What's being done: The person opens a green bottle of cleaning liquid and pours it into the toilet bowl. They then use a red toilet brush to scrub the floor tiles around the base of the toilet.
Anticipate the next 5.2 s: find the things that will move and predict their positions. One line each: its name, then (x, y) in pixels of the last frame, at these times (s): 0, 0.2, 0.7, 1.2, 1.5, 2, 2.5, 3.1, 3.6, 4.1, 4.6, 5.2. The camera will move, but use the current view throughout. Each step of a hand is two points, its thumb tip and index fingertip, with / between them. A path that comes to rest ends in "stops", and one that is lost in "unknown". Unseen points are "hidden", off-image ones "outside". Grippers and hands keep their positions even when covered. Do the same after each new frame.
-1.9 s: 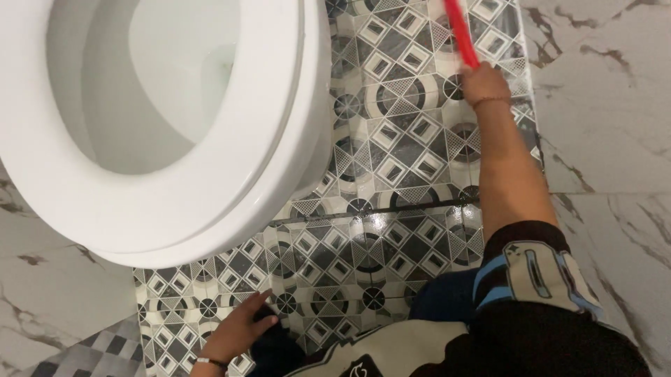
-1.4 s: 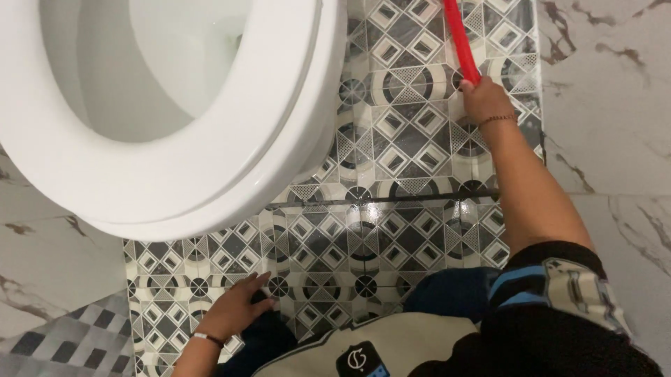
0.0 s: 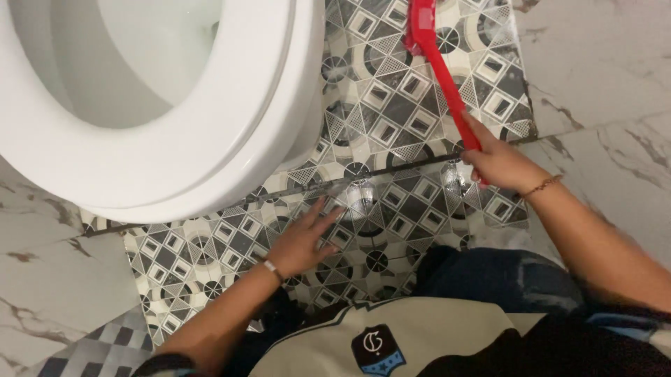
red toilet brush: (443, 80) (411, 120) (356, 128) (326, 99) (323, 78) (329, 120) (389, 106) (472, 121) (418, 153) (391, 154) (412, 117) (482, 25)
left hand: (339, 249)/(340, 207) (387, 199)/(389, 152) (371, 172)/(367, 133) (295, 243)/(300, 214) (296, 232)/(300, 202) (330, 151)/(336, 140) (342, 158)/(341, 145) (329, 158)/(337, 150) (334, 165)/(343, 160) (340, 175)/(349, 170) (328, 228)/(334, 215) (312, 271)/(307, 239)
right hand: (466, 151)/(472, 111) (416, 190)/(410, 170) (330, 199)/(350, 184) (314, 171)/(337, 165) (312, 149)/(329, 146) (325, 184)/(311, 173) (422, 164)/(424, 135) (467, 196)/(482, 170) (457, 221)/(465, 193) (442, 212)/(444, 182) (457, 172)/(461, 147) (476, 86)/(486, 62)

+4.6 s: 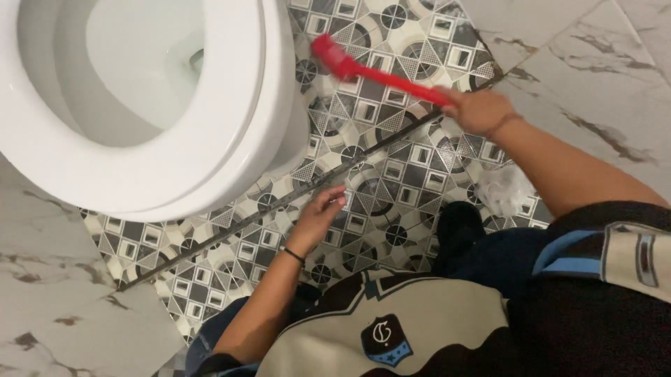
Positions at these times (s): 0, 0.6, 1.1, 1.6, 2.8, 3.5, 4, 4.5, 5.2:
red toilet brush: (386, 79) outside outside outside outside outside outside (321, 4) outside
left hand: (342, 201)/(344, 189) (340, 245)/(326, 220) (334, 257)/(319, 240) (338, 263)/(325, 246) (342, 250)/(330, 230) (340, 226)/(328, 205) (343, 235)/(330, 215) (345, 237)/(333, 218) (341, 234)/(334, 211)
right hand: (443, 113)/(439, 90) (434, 34)/(435, 11) (409, 2)/outside (388, 5)/outside (415, 24)/(410, 2) (404, 21)/outside (364, 19)/outside (374, 26)/(368, 1) (459, 8)/outside

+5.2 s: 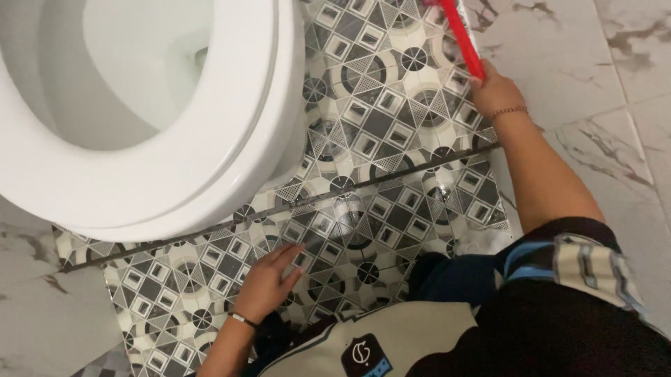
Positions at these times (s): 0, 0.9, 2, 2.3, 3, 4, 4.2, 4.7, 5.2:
red toilet brush: (458, 29) (472, 129) (368, 195) (471, 146) (390, 158) (434, 112) (411, 113) (384, 120) (375, 121)
left hand: (304, 270)/(303, 245) (296, 255)/(304, 231) (302, 262)/(309, 236) (303, 263)/(309, 237) (309, 263)/(315, 237) (304, 264)/(310, 238) stops
right hand: (467, 84)/(478, 62) (478, 200)/(488, 179) (438, 230)/(442, 207) (492, 214)/(502, 191) (441, 202)/(444, 181) (462, 168)/(469, 153) (448, 170)/(455, 150) (429, 168)/(433, 151) (425, 166)/(431, 149)

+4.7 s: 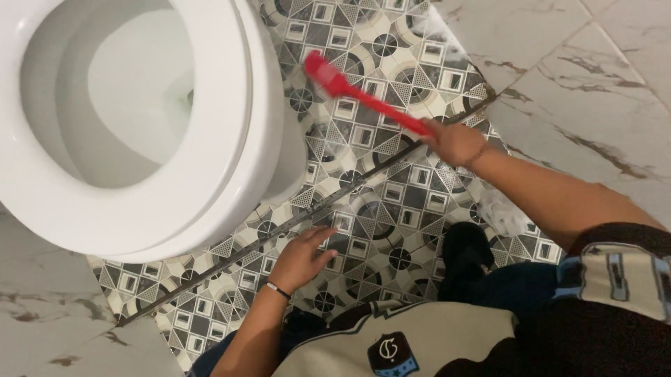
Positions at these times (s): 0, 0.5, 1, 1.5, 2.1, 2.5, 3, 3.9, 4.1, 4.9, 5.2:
red toilet brush: (371, 102) (364, 105) (355, 125) (475, 48) (318, 2) outside (281, 32) (331, 27) (332, 44) (383, 112) (462, 60)
left hand: (335, 253)/(335, 227) (332, 254)/(332, 228) (332, 253)/(332, 228) (329, 252)/(325, 228) (353, 246)/(343, 230) (352, 266)/(342, 251) (351, 275)/(341, 258) (370, 259)/(360, 239) (371, 253)/(362, 232) (361, 238)/(362, 215) (354, 236)/(356, 213)
right hand: (427, 132)/(427, 116) (423, 132)/(425, 115) (415, 141)/(414, 124) (522, 90)/(520, 64) (369, 27)/(364, 4) (347, 7)/outside (320, 50)/(310, 29) (382, 60)/(373, 41) (390, 61)/(380, 42) (442, 135)/(435, 116) (498, 117)/(501, 98)

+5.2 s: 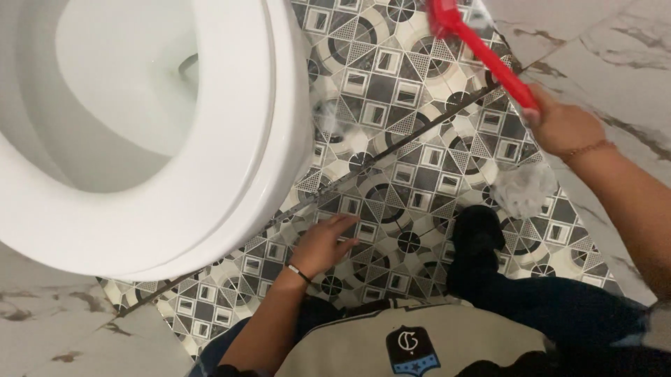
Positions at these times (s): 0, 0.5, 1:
red toilet brush: (479, 48) (497, 59) (476, 64)
right hand: (516, 116)/(519, 92) (521, 134)/(525, 110) (506, 141)/(513, 116)

